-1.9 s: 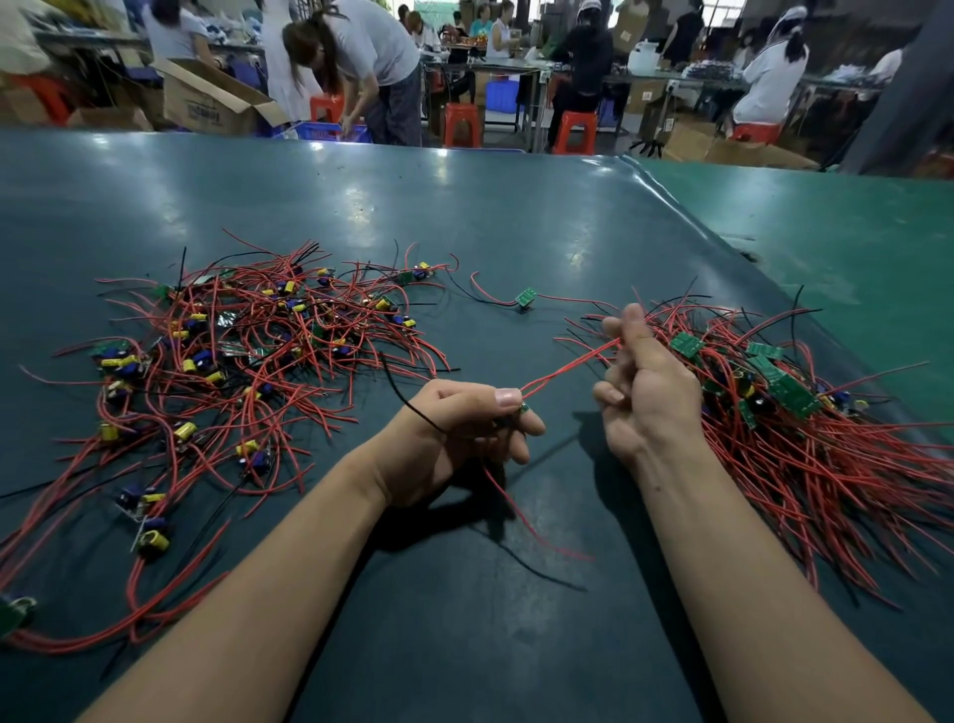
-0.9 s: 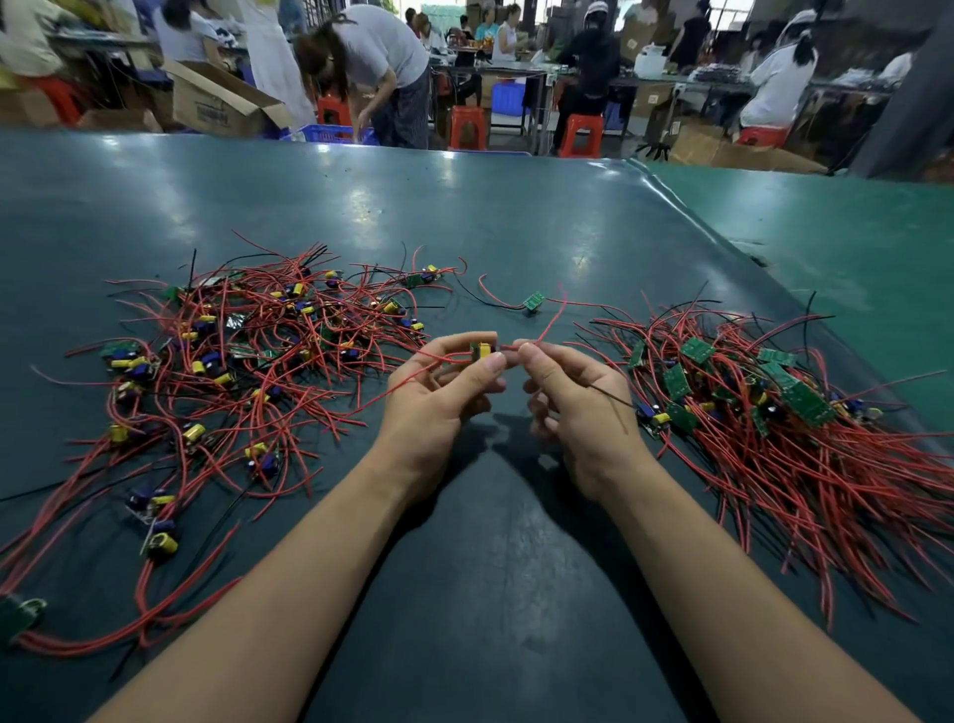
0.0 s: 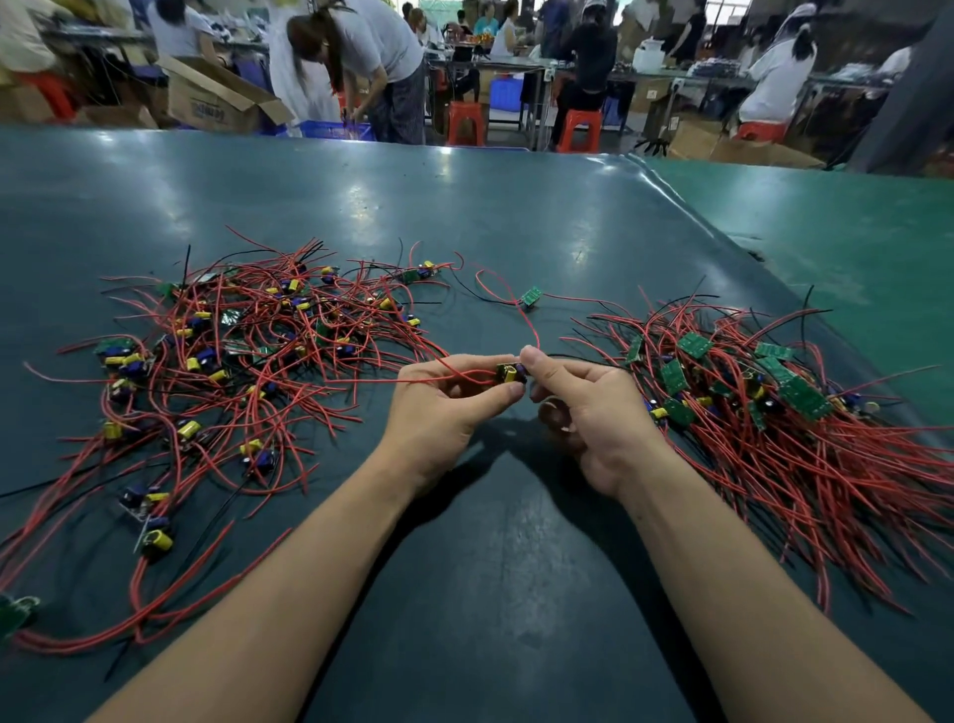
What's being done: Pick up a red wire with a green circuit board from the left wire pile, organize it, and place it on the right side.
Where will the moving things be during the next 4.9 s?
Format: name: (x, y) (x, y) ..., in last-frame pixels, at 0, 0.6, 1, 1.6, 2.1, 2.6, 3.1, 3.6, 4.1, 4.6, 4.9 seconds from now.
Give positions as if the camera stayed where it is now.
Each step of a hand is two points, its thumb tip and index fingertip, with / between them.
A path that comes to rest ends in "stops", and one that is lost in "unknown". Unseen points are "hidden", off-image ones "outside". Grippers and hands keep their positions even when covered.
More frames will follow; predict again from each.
green circuit board with red wires: (510, 373) (510, 364) (505, 360) (492, 356) (502, 364) (512, 374) (484, 354) (702, 386) (672, 378) stops
left hand: (519, 392)/(519, 358) (518, 385)/(516, 361) (517, 378)/(516, 365) (510, 383)/(504, 363) (509, 380)/(507, 374) (514, 390)/(516, 382) (486, 362)/(482, 382) (460, 318)/(504, 359) (376, 354)/(354, 327) (348, 317)/(338, 319) (501, 362)/(500, 356)
right hand: (520, 350)/(521, 378) (534, 340)/(515, 351) (609, 325)/(586, 334) (645, 312)/(600, 332) (545, 329)/(537, 340) (625, 324)/(623, 349) (490, 374)/(491, 325) (684, 339)/(653, 360) (593, 340)/(583, 352) (566, 344)/(556, 359) (475, 400)/(476, 356)

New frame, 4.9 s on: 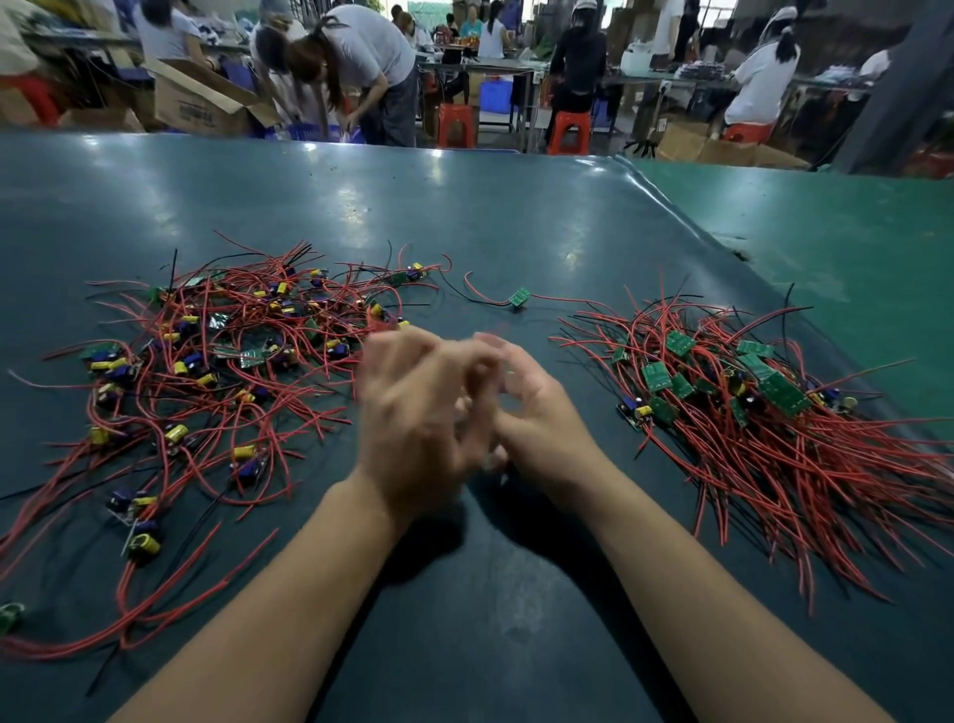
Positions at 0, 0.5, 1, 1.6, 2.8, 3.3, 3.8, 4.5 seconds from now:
green circuit board with red wires: hidden (524, 346) (503, 376) (534, 352) (495, 413) (498, 434) (489, 442) (499, 435)
left hand: (487, 361)/(487, 356) (518, 382)/(505, 416) (489, 373)/(493, 347) (513, 373)/(506, 359) (502, 376)/(519, 412) (515, 396)/(536, 448) (517, 418)/(513, 462) (522, 399)/(532, 449)
right hand: (464, 400)/(464, 357) (584, 314)/(545, 319) (522, 344)/(519, 343) (574, 319)/(564, 340) (503, 353)/(494, 376) (569, 328)/(550, 340) (584, 334)/(574, 317) (544, 346)/(537, 357)

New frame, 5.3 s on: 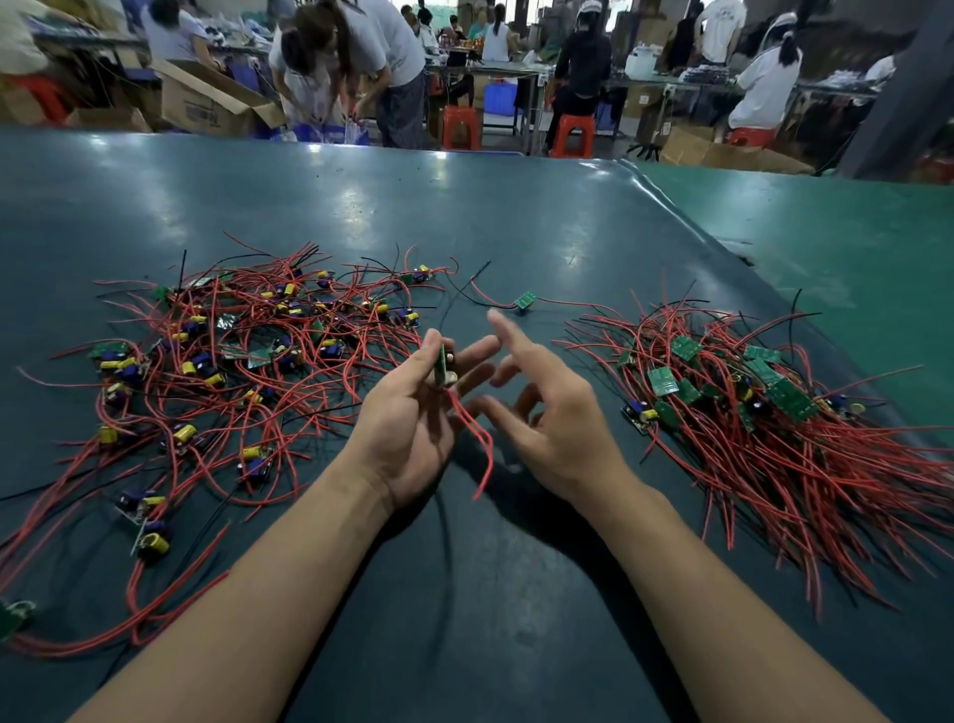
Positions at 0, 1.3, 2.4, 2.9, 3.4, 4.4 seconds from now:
green circuit board with red wires: (444, 367) (510, 358) (448, 332) (486, 367) (508, 348) (684, 383)
green circuit board with red wires: (390, 408) (390, 408) hidden hidden hidden (409, 348)
left hand: (439, 330)/(460, 345) (500, 349)/(518, 367) (430, 325)/(462, 349) (469, 332)/(478, 405) (361, 316)/(413, 334) (401, 361)/(412, 314)
right hand: (484, 395)/(498, 311) (516, 345)/(517, 361) (576, 336)/(560, 341) (473, 389)/(472, 370) (518, 359)/(506, 394) (537, 351)/(519, 377)

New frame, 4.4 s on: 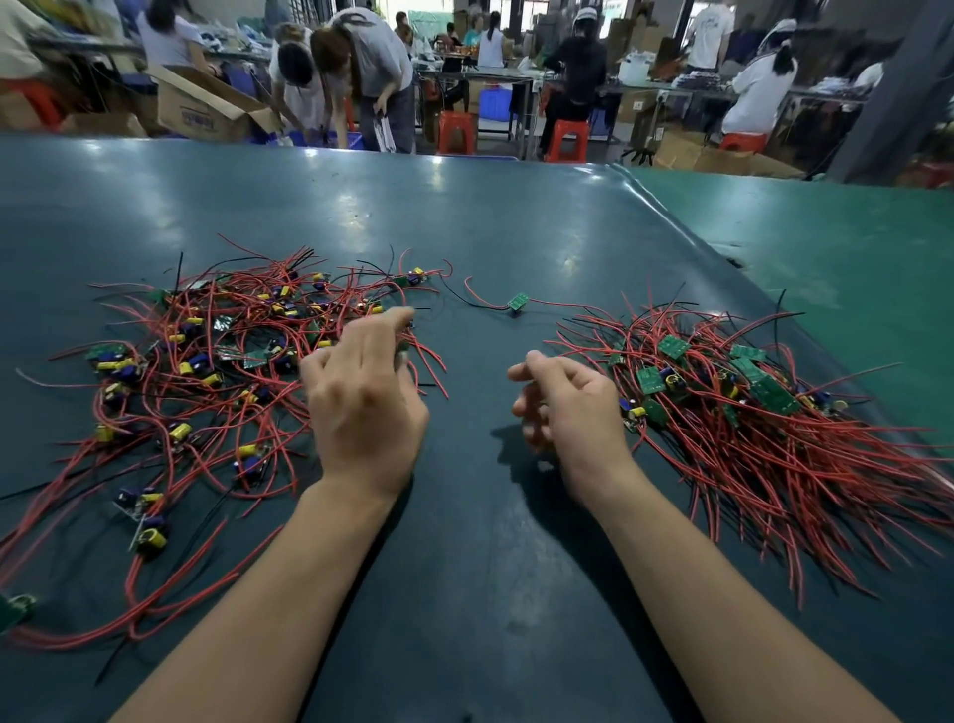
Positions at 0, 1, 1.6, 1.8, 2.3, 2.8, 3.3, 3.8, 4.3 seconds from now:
green circuit board with red wires: (402, 347) (507, 390) (411, 320) (356, 308) stops
green circuit board with red wires: hidden hidden hidden hidden hidden (556, 344) (578, 350) (499, 365) (495, 366)
green circuit board with red wires: hidden hidden hidden hidden hidden (514, 471) (424, 432) (345, 399) (345, 399)
left hand: (395, 361)/(406, 315) (491, 388)/(496, 379) (408, 336)/(408, 320) (379, 340)/(362, 306) (292, 313)/(301, 282) (521, 388)/(538, 360) (472, 374)/(478, 354) (505, 404)/(499, 331) (480, 367)/(488, 362)
right hand: (528, 351)/(511, 376) (504, 369)/(515, 367) (500, 365)/(497, 365) (498, 367)/(495, 369) (500, 370)/(494, 372) (487, 400)/(482, 374) (517, 352)/(513, 358) (525, 391)/(524, 402) (569, 329)/(556, 378)

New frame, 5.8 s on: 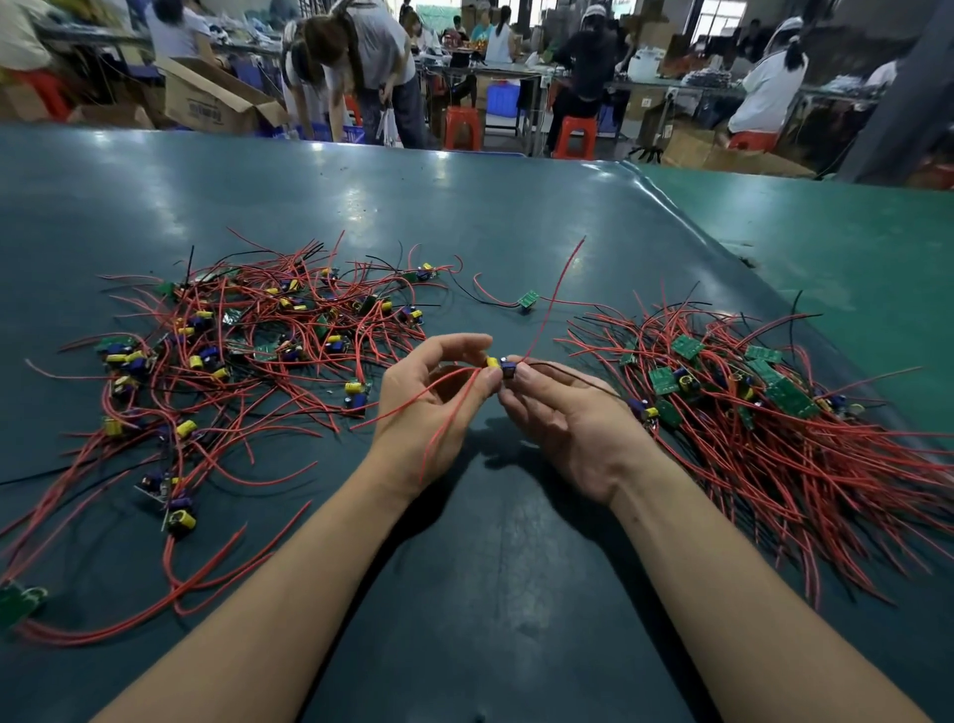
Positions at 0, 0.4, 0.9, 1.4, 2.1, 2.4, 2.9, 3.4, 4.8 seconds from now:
green circuit board with red wires: (501, 367) (510, 382) (523, 395) (530, 391) (514, 380) (485, 353) (507, 369) (512, 375) (458, 350)
left hand: (496, 376)/(491, 346) (505, 398)/(502, 366) (513, 403)/(518, 376) (533, 400)/(529, 379) (519, 394)/(514, 377) (492, 366)/(486, 348) (513, 384)/(506, 367) (519, 387)/(514, 374) (464, 338)/(455, 345)
right hand: (514, 377)/(507, 368) (513, 361)/(500, 382) (528, 363)/(513, 376) (609, 344)/(614, 363) (626, 330)/(623, 341) (633, 300)/(565, 321) (542, 337)/(529, 351) (619, 325)/(613, 344) (559, 358)/(579, 337)

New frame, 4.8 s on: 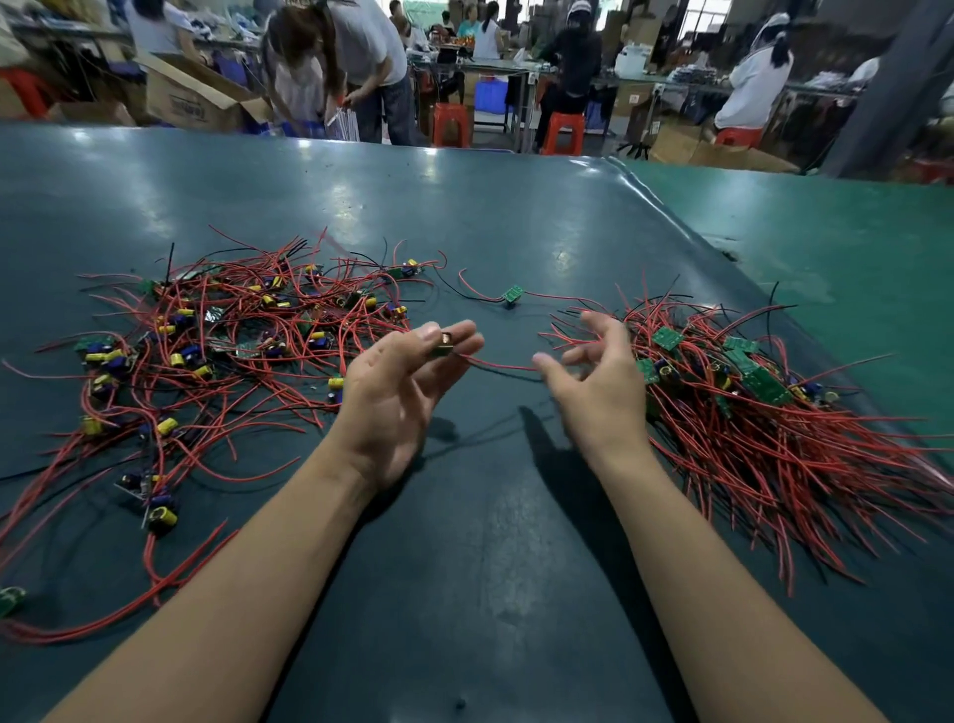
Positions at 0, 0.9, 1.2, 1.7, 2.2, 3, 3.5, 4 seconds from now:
green circuit board with red wires: (441, 343) (465, 393) (492, 379) (506, 409) (508, 426) (506, 441) (483, 383) (482, 405)
left hand: (447, 331)/(439, 338) (476, 347)/(492, 366) (489, 359)/(514, 374) (512, 394)/(492, 403) (515, 407)/(484, 415) (516, 425)/(488, 429) (485, 368)/(473, 387) (497, 393)/(465, 404)
right hand: (543, 350)/(563, 330) (491, 376)/(465, 364) (508, 349)/(495, 368) (503, 363)/(498, 380) (566, 334)/(552, 346) (583, 330)/(571, 338) (585, 303)/(520, 350) (630, 320)/(605, 327)

